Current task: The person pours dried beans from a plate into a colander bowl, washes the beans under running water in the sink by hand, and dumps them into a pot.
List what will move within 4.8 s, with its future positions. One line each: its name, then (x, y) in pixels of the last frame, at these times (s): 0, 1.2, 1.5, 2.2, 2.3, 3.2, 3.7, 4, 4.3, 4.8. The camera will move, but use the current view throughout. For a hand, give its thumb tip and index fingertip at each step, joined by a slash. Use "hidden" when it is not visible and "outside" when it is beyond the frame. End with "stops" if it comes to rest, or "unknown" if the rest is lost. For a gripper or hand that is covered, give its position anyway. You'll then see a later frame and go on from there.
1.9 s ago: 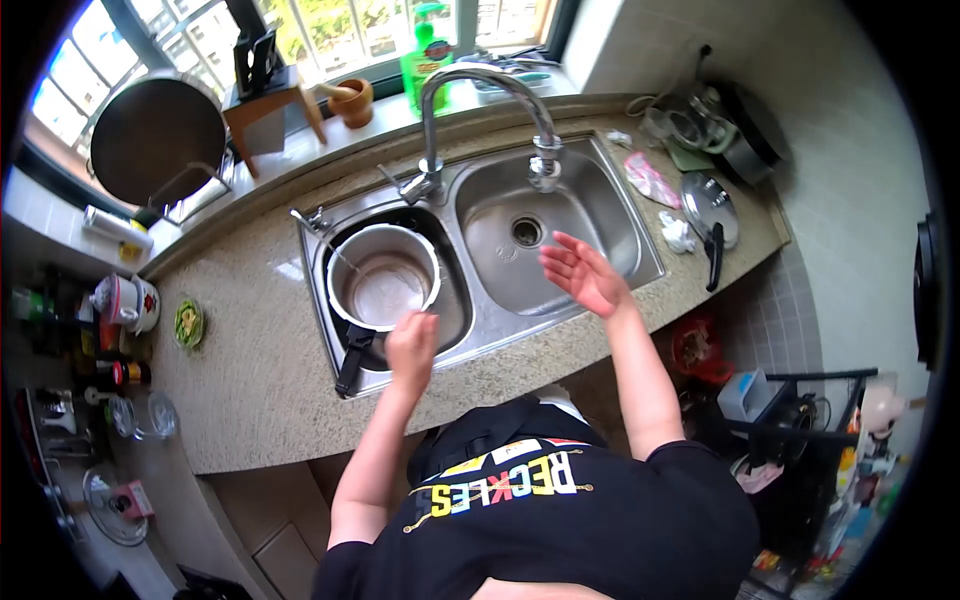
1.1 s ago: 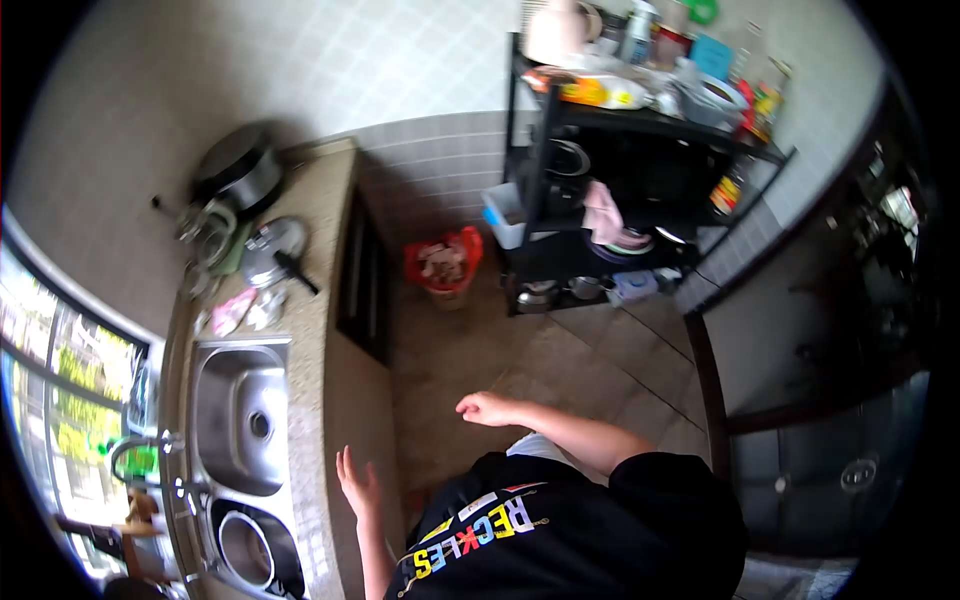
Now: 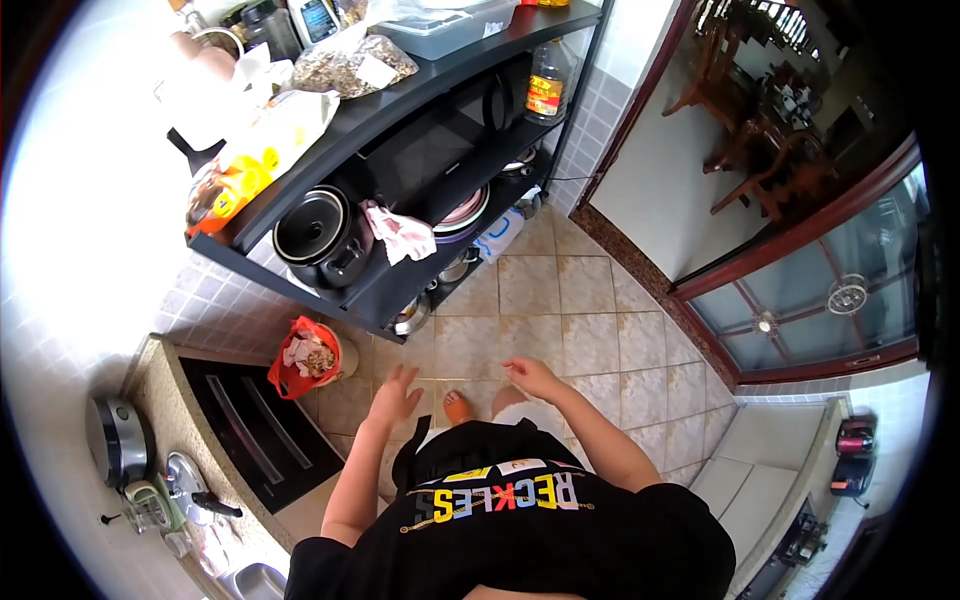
light blue handled bowl with spout: hidden hidden hidden hidden (466, 184) (477, 334) (495, 346) (493, 362) (496, 359) (514, 350)
light blue grater lid: hidden hidden hidden hidden hidden (473, 333) (491, 339) (491, 357) (494, 353) (513, 345)
left hand: (420, 392)/(415, 367) (511, 373)/(497, 370) (533, 383)/(522, 383) (525, 366)/(513, 365) (524, 356)/(513, 355) (518, 330)/(523, 329) (537, 358)/(542, 362) (532, 374)/(542, 376) (533, 375)/(543, 378) (542, 369)/(553, 374)
right hand: (508, 375)/(504, 367) (456, 199)/(454, 203) (443, 189)/(440, 192) (478, 191)/(479, 197) (490, 196)/(489, 205) (533, 312)/(540, 314) (537, 336)/(504, 319) (535, 341)/(511, 332) (545, 354)/(504, 357) (556, 351)/(521, 342)

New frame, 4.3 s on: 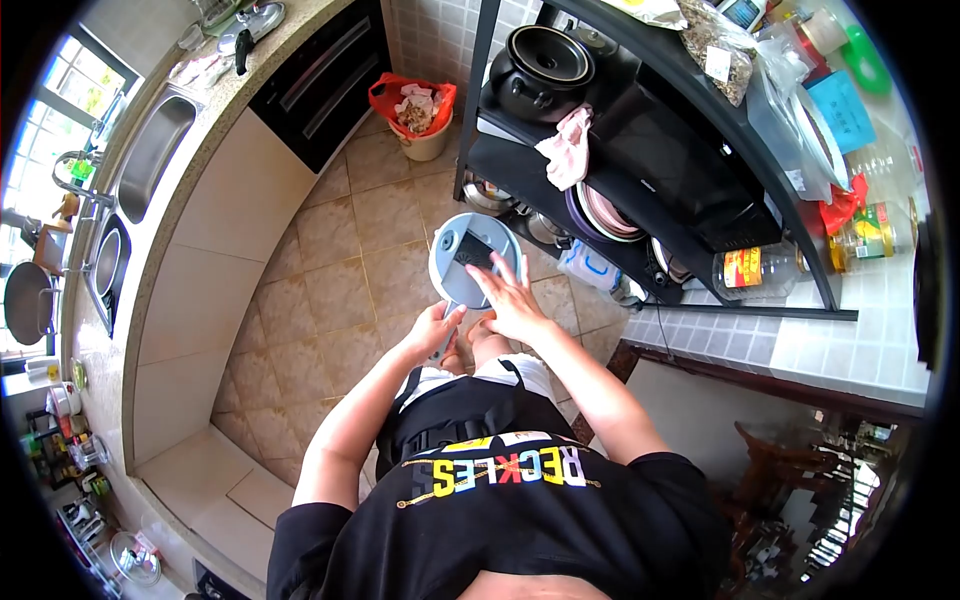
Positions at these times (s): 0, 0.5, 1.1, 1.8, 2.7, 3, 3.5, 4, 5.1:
light blue handled bowl with spout: (471, 262) (486, 281) (506, 294) (504, 293) (495, 302) (479, 292) (481, 284) (466, 258) (473, 256)
light blue grater lid: (477, 258) (490, 279) (512, 294) (526, 314) (517, 300) (521, 293) (517, 293) (502, 268) (575, 259)
light blue strainer basket with handle: hidden hidden hidden (502, 284) (489, 293) (491, 290) (492, 288) (491, 269) (563, 259)
left hand: (463, 307)/(461, 321) (471, 316)/(467, 332) (478, 321)/(479, 339) (484, 330)/(479, 339) (468, 323)/(467, 340) (468, 317)/(464, 328) (481, 335)/(468, 330) (478, 318)/(454, 306) (491, 312)/(468, 301)
right hand: (489, 317)/(477, 268) (494, 330)/(495, 289) (513, 341)/(516, 309) (517, 360)/(524, 319) (498, 352)/(509, 303) (498, 342)/(510, 293) (503, 338)/(510, 290) (512, 311)/(510, 316) (553, 286)/(546, 289)

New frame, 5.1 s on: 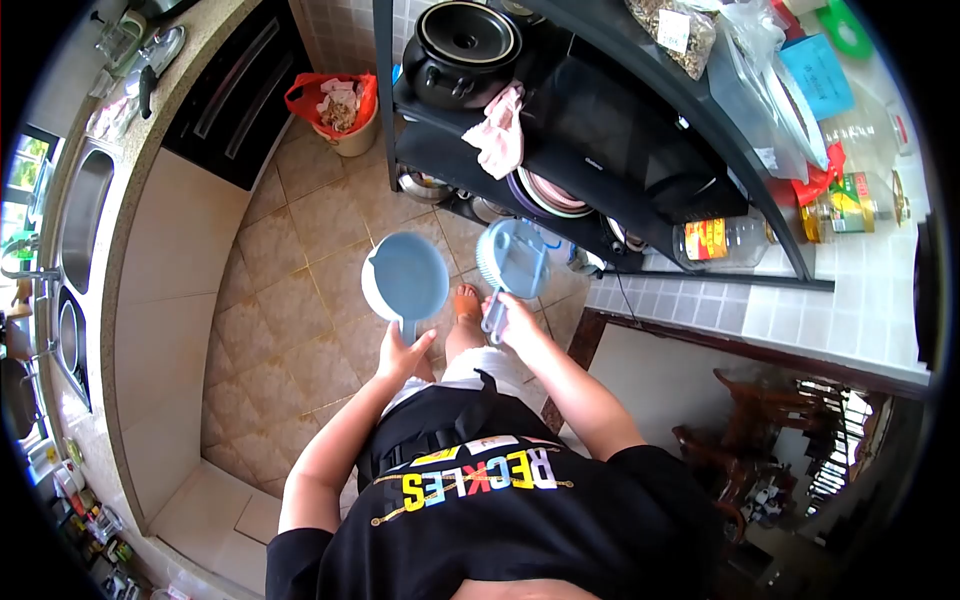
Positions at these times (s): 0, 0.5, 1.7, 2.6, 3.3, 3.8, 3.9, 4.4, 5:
light blue handled bowl with spout: (406, 276) (428, 263) (525, 208) (590, 220) (469, 248) (392, 316) (378, 327) (260, 381) (147, 364)
light blue strainer basket with handle: (506, 259) (568, 206) hidden hidden hidden hidden hidden hidden hidden
white plate with blue pattern: (795, 114) (795, 114) (795, 114) (802, 165) (551, 185) (429, 249) (401, 266) (244, 320) (183, 201)
pile of brown dried beans: hidden hidden (806, 119) (819, 165) (510, 199) (404, 319) (385, 345) (270, 396) (152, 371)
left hand: (434, 335)/(410, 323) (450, 304)/(443, 314) (507, 291)/(507, 290) (564, 324)/(561, 317) (514, 339)/(509, 334) (457, 379)/(457, 378) (439, 389)/(439, 390) (312, 446)/(317, 444) (182, 410)/(188, 410)
right hand: (498, 290)/(491, 294) (564, 201)/(560, 203) (846, 185)/(825, 180) (843, 215)/(833, 198) (633, 146)/(620, 142) (464, 188)/(457, 165) (427, 218)/(399, 179) (218, 286)/(203, 258) (213, 159)/(213, 165)

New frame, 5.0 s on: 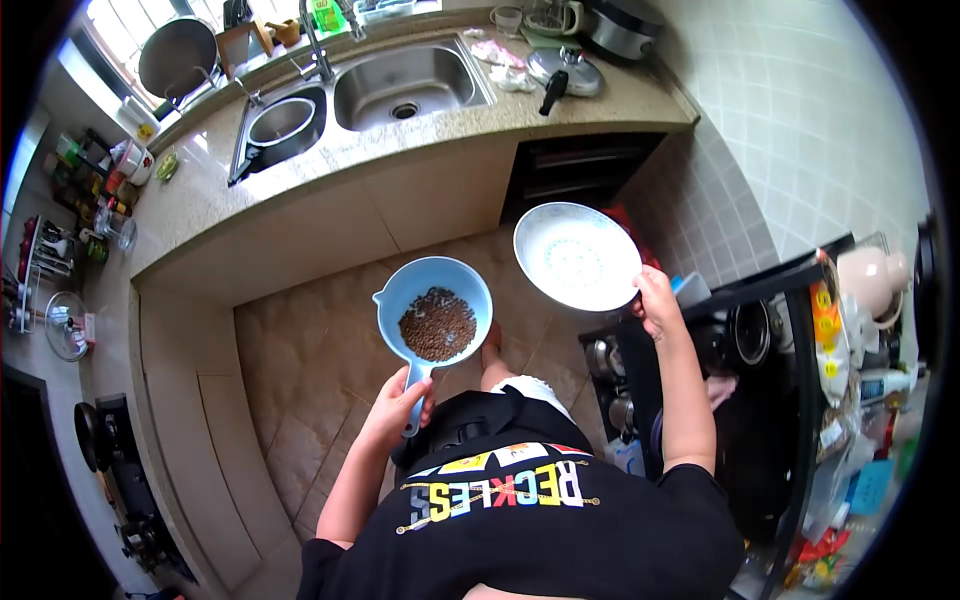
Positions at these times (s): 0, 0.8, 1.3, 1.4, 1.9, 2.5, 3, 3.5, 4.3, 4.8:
light blue handled bowl with spout: (435, 310) (400, 109) (403, 73) (405, 70) (413, 49) (403, 52) (382, 67) (383, 58) (380, 61) (378, 67)
white plate with blue pattern: (578, 256) (623, 90) (628, 86) (630, 88) (634, 91) (626, 80) stops
pile of brown dried beans: (438, 324) (409, 112) (408, 74) (410, 69) (417, 48) (405, 53) (376, 71) stops
left hand: (431, 379)/(430, 382) (399, 147)/(400, 152) (396, 99)/(397, 104) (401, 93)/(401, 99) (420, 68)/(420, 74) (405, 68)/(410, 75) (375, 88)/(372, 95) (334, 85)/(335, 84) (294, 76)/(292, 69) (327, 71)/(326, 65)
right hand: (634, 277)/(631, 280) (629, 110)/(623, 109) (628, 104)/(628, 106) (630, 106)/(629, 108) (633, 112)/(631, 114) (561, 58)/(558, 61) (370, 80)/(366, 95) (374, 75)/(376, 87) (373, 79)/(378, 88) (376, 87)/(381, 91)

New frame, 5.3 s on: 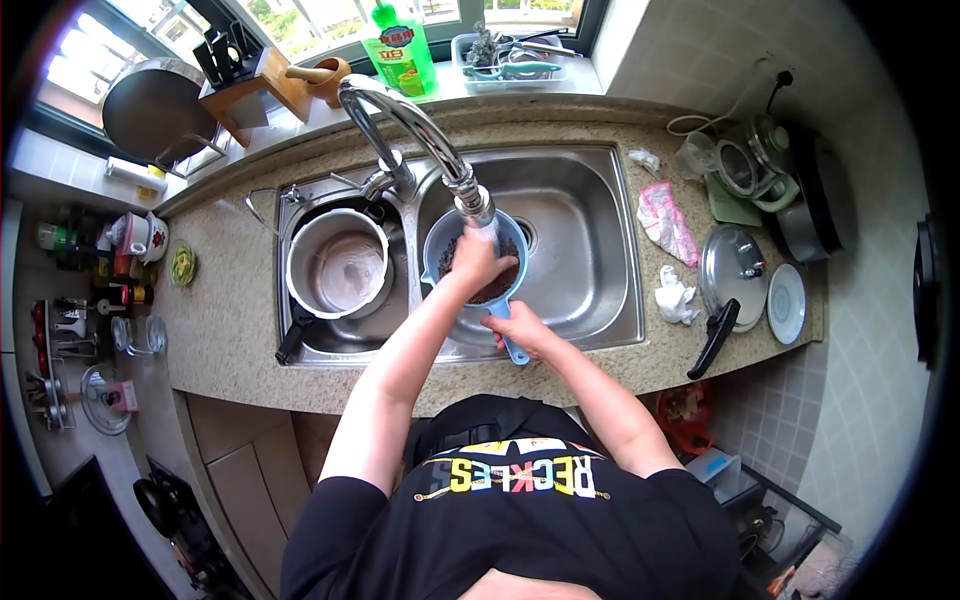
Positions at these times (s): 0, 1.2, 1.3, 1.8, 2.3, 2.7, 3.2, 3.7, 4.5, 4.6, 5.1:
light blue handled bowl with spout: (475, 256) (491, 250) (492, 253) (493, 249) (510, 251) (508, 252) (510, 252) (496, 266) (511, 285) (504, 286) (503, 286)
pile of brown dried beans: (487, 271) (504, 256) (493, 260) (506, 252) (517, 262) (516, 263) (521, 257) (501, 271) (518, 282) (510, 281) (501, 279)
left hand: (504, 263)/(493, 228) (501, 276)/(488, 261) (505, 280)/(499, 263) (516, 270)/(501, 245) (461, 247)/(468, 236) (399, 213)/(384, 193) (365, 169)/(338, 156) (458, 254)/(453, 244) (464, 282)/(473, 286) (459, 282)/(470, 284) (453, 281)/(466, 280)
right hand: (482, 320)/(490, 324) (499, 313)/(507, 318) (499, 315)/(507, 319) (499, 316)/(506, 319) (508, 315)/(515, 320) (511, 315)/(518, 323) (513, 317)/(520, 323) (509, 331)/(517, 333) (484, 302)/(479, 284) (492, 320)/(481, 308) (499, 319)/(488, 308)

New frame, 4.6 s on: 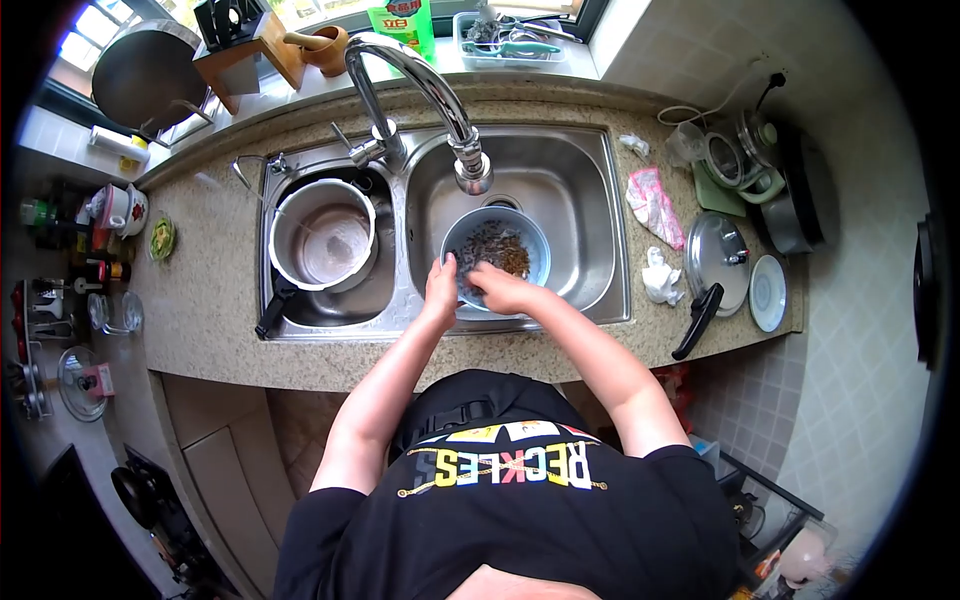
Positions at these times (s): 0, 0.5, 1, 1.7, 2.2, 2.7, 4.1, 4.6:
light blue handled bowl with spout: (495, 258) (494, 258) (492, 256) (485, 244) (481, 252) (477, 255) stops
pile of brown dried beans: (501, 253) (492, 251) (482, 255) (476, 247) (470, 260) (463, 263) (457, 266) (455, 267)
left hand: (450, 253)/(460, 256) (444, 251)/(457, 252) (442, 251)/(456, 251) (438, 230)/(455, 235) (411, 232)/(436, 222) (417, 237)/(435, 230) (416, 238)/(437, 235) (413, 238)/(434, 238)
right hand: (482, 293)/(470, 280) (489, 291)/(478, 280) (494, 277)/(485, 273) (508, 311)/(516, 310) (501, 321)/(509, 319) (491, 325)/(502, 322) (484, 327)/(497, 320) (481, 328)/(497, 323)

